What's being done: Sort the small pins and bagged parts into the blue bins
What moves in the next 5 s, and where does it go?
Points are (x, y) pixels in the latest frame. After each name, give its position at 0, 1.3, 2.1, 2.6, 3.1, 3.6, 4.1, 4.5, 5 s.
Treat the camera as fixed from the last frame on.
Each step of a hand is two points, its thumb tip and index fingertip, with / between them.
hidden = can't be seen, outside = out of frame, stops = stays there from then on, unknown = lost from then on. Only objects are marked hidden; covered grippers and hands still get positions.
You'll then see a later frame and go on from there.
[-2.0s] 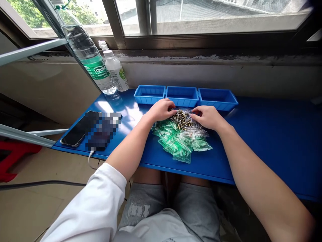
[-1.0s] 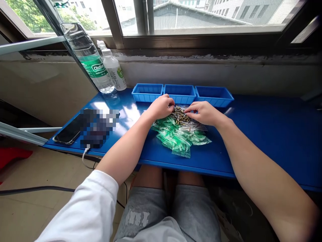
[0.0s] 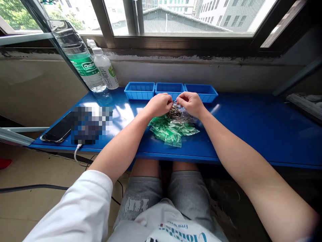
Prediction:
small metal pin: (175, 101) (174, 104) (182, 91) (204, 92) hidden hidden hidden hidden hidden
left hand: (171, 103)/(171, 107) (169, 103)/(169, 105) (173, 108)/(171, 105) (169, 107)/(170, 110) (168, 106)/(171, 108) (171, 98)/(174, 99) (170, 97)/(174, 98) (170, 99)/(171, 101) (169, 99)/(171, 102)
right hand: (175, 100)/(177, 103) (177, 104)/(177, 107) (187, 93)/(187, 97) (204, 92)/(203, 94) (194, 93)/(193, 95) (173, 104)/(173, 105) (175, 100)/(174, 100) (176, 99)/(176, 102) (176, 99)/(174, 99)

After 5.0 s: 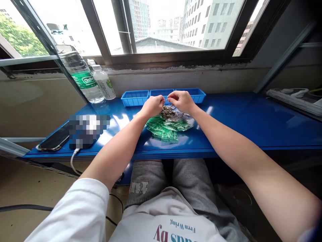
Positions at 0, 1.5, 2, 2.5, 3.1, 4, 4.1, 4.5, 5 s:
small metal pin: (166, 99) (165, 103) (166, 102) (169, 97) (186, 93) hidden hidden hidden hidden
left hand: (162, 101)/(164, 104) (163, 102)/(164, 106) (163, 102)/(164, 106) (167, 108)/(165, 109) (165, 109)/(165, 112) (163, 109)/(164, 113) (164, 108)/(164, 112) (163, 105)/(164, 109) (164, 103)/(165, 105)
right hand: (169, 100)/(167, 101) (169, 103)/(166, 105) (167, 101)/(169, 105) (171, 99)/(172, 102) (187, 93)/(187, 96) (169, 104)/(169, 106) stops

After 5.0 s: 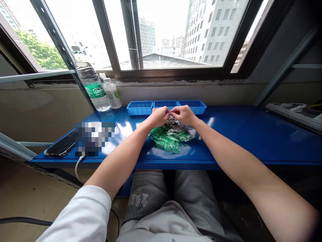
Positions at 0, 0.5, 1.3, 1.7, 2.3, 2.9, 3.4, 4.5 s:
small metal pin: (170, 112) (171, 110) (173, 106) (187, 104) hidden hidden hidden hidden
small metal pin: hidden hidden hidden hidden hidden (169, 110) (169, 109) (187, 102)
left hand: (167, 113)/(168, 115) (168, 112)/(170, 112) (168, 113)/(166, 116) (170, 120)/(167, 122) (168, 118)/(167, 121) (167, 108)/(166, 111) (166, 108)/(168, 110) (169, 120)/(168, 122)
right hand: (171, 114)/(171, 117) (172, 110)/(174, 114) (176, 105)/(177, 109) (189, 104)/(189, 108) (188, 106)/(188, 109) (172, 112)/(171, 112) (171, 111)/(171, 114) (190, 103)/(188, 104)

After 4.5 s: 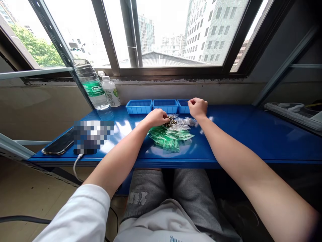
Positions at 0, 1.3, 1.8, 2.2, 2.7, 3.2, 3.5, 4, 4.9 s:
small metal pin: hidden (167, 108) (169, 106) (168, 109) (171, 109) (185, 105) hidden hidden hidden
left hand: (168, 119)/(167, 121) (164, 107)/(166, 109) (164, 107)/(168, 107) (163, 111)/(167, 109) (164, 111)/(168, 109) (167, 119)/(168, 121) stops
right hand: (190, 102)/(187, 103) (172, 112)/(170, 112) (171, 109)/(170, 110) (171, 110)/(172, 113) (174, 109)/(175, 113) (188, 105)/(186, 108) (187, 105)/(186, 108) (184, 106)/(183, 110) (172, 119)/(172, 122)

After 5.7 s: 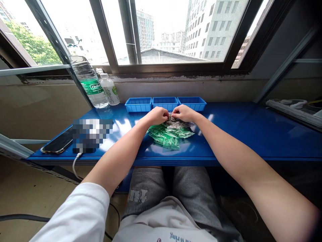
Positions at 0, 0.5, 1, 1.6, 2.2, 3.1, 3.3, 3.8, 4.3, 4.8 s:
small metal pin: hidden hidden (171, 110) (170, 107) (180, 99) hidden hidden hidden hidden hidden
left hand: (165, 117)/(169, 119) (165, 117)/(169, 119) (168, 114)/(170, 113) (168, 108)/(168, 110) (169, 113)/(167, 111) (169, 116)/(167, 114) (168, 116)/(167, 115) (168, 117)/(167, 116) (168, 113)/(169, 113) (168, 108)/(169, 111)
right hand: (172, 116)/(173, 118) (174, 118)/(173, 119) (171, 111)/(172, 111) (170, 110)/(171, 109) (182, 100)/(182, 99) (180, 104)/(182, 105) (172, 113)/(173, 113) (173, 117)/(171, 117) (171, 113)/(171, 111) (170, 106)/(172, 106)

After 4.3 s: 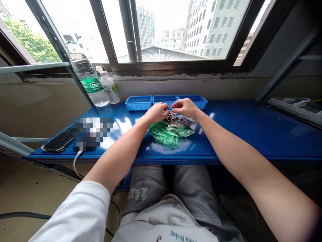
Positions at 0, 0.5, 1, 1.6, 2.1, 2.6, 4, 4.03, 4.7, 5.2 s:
small metal pin: (170, 110) (171, 105) (170, 103) (177, 98) (188, 101) hidden hidden hidden hidden hidden
small metal pin: hidden hidden hidden hidden hidden hidden (169, 111) (169, 111) (170, 102) (170, 102)
left hand: (169, 111)/(169, 111) (169, 107)/(169, 110) (167, 104)/(168, 105) (168, 107)/(167, 107) (169, 110)/(169, 111) (170, 116)/(169, 118) (170, 115)/(168, 116) (169, 114)/(168, 116) (168, 103)/(167, 108) (166, 104)/(168, 105)
right hand: (171, 111)/(171, 109) (171, 104)/(173, 104) (170, 105)/(172, 103) (179, 100)/(180, 100) (190, 101)/(190, 102) (176, 108)/(176, 108) (173, 112)/(169, 114) (173, 112)/(169, 113) (172, 105)/(171, 105) (171, 104)/(173, 106)

